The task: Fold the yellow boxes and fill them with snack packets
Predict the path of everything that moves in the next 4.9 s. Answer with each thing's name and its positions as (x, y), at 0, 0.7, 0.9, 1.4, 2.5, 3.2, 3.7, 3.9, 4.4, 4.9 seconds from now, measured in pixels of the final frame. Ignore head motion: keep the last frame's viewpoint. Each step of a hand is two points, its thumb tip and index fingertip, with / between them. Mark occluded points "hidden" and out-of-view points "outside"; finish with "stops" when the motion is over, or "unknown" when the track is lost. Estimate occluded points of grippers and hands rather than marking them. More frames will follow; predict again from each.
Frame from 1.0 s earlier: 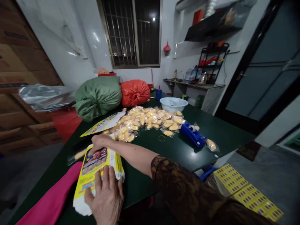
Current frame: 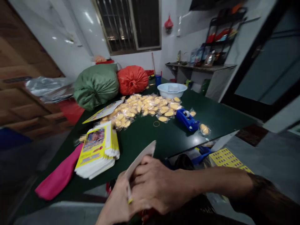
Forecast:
yellow printed snack box: (138, 166) (158, 136) (159, 136) (156, 130) (143, 137) (142, 143) (142, 144) (143, 145) (141, 148) (138, 149)
right hand: (136, 209)/(136, 201) (153, 148)/(156, 150) (152, 151)/(156, 155) (145, 146)/(150, 148) (149, 139)/(152, 125) (150, 131)/(149, 128) (153, 134)/(152, 133) (152, 139)/(149, 135) (150, 138)/(148, 136) (148, 142)/(142, 140)

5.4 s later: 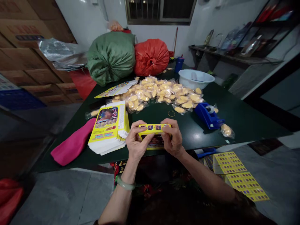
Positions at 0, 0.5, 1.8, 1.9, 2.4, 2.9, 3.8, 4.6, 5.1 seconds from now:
yellow printed snack box: (154, 134) (169, 134) (171, 130) (173, 131) (175, 133) (174, 132) (168, 141) (155, 130) (159, 122)
bunch of clear snack packets: hidden hidden hidden hidden hidden hidden hidden (182, 99) (183, 92)
left hand: (153, 134)/(146, 131) (166, 133)/(163, 132) (169, 130)/(165, 129) (170, 130)/(166, 130) (174, 135)/(169, 135) (173, 135)/(178, 129) (154, 116)/(152, 121) (164, 136)/(148, 119) (167, 128)/(157, 110)
right hand: (162, 133)/(161, 132) (215, 117)/(212, 115) (214, 126)/(215, 129) (214, 131)/(214, 135) (178, 132)/(180, 142) (176, 134)/(178, 143) (184, 153)/(174, 148) (179, 101)/(177, 96) (186, 83)/(182, 90)

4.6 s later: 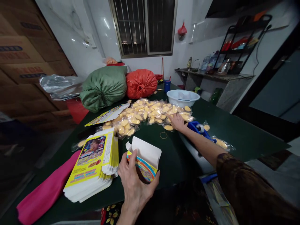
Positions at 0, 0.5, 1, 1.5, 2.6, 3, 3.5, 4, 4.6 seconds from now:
yellow printed snack box: (143, 163) (149, 151) (155, 162) (146, 158) (143, 159) (152, 152) (158, 159) (156, 161) (146, 164)
bunch of clear snack packets: (174, 119) (168, 119) (153, 141) hidden (145, 158) hidden hidden hidden hidden
bunch of clear snack packets: hidden hidden hidden (177, 133) (169, 133) (175, 128) (156, 145) (152, 156) hidden
left hand: (155, 169)/(135, 151) (159, 157)/(146, 138) (164, 163)/(151, 144) (157, 161)/(139, 147) (157, 163)/(134, 149) (162, 158)/(144, 142) (169, 161)/(150, 144) (168, 164)/(147, 151) (162, 165)/(131, 159)
right hand: (171, 122)/(169, 116) (168, 112)/(167, 116) (156, 143)/(152, 138) (149, 162)/(143, 161) (166, 135)/(169, 132) (173, 120)/(179, 122) (161, 143)/(163, 143) (155, 146)/(155, 145) (141, 163)/(137, 163)

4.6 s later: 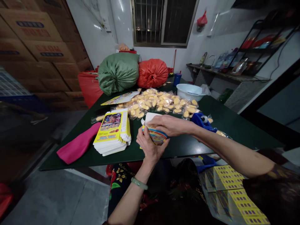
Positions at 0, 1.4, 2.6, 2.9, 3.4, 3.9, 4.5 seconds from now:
left hand: (167, 139)/(146, 127) (148, 129)/(149, 127) (154, 138)/(158, 133) (158, 133)/(154, 128) (158, 131)/(153, 126) stops
right hand: (154, 130)/(149, 131) (168, 126)/(165, 127) (168, 134)/(166, 131) (168, 131)/(164, 127) (211, 126)/(214, 129) (213, 122)/(215, 124) (212, 138)/(213, 140)

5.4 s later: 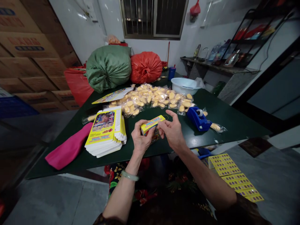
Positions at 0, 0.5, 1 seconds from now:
left hand: (153, 127)/(146, 122) (154, 127)/(152, 118) (153, 125)/(154, 119)
right hand: (158, 121)/(165, 111) (155, 123)/(163, 116) (152, 137)/(158, 129)

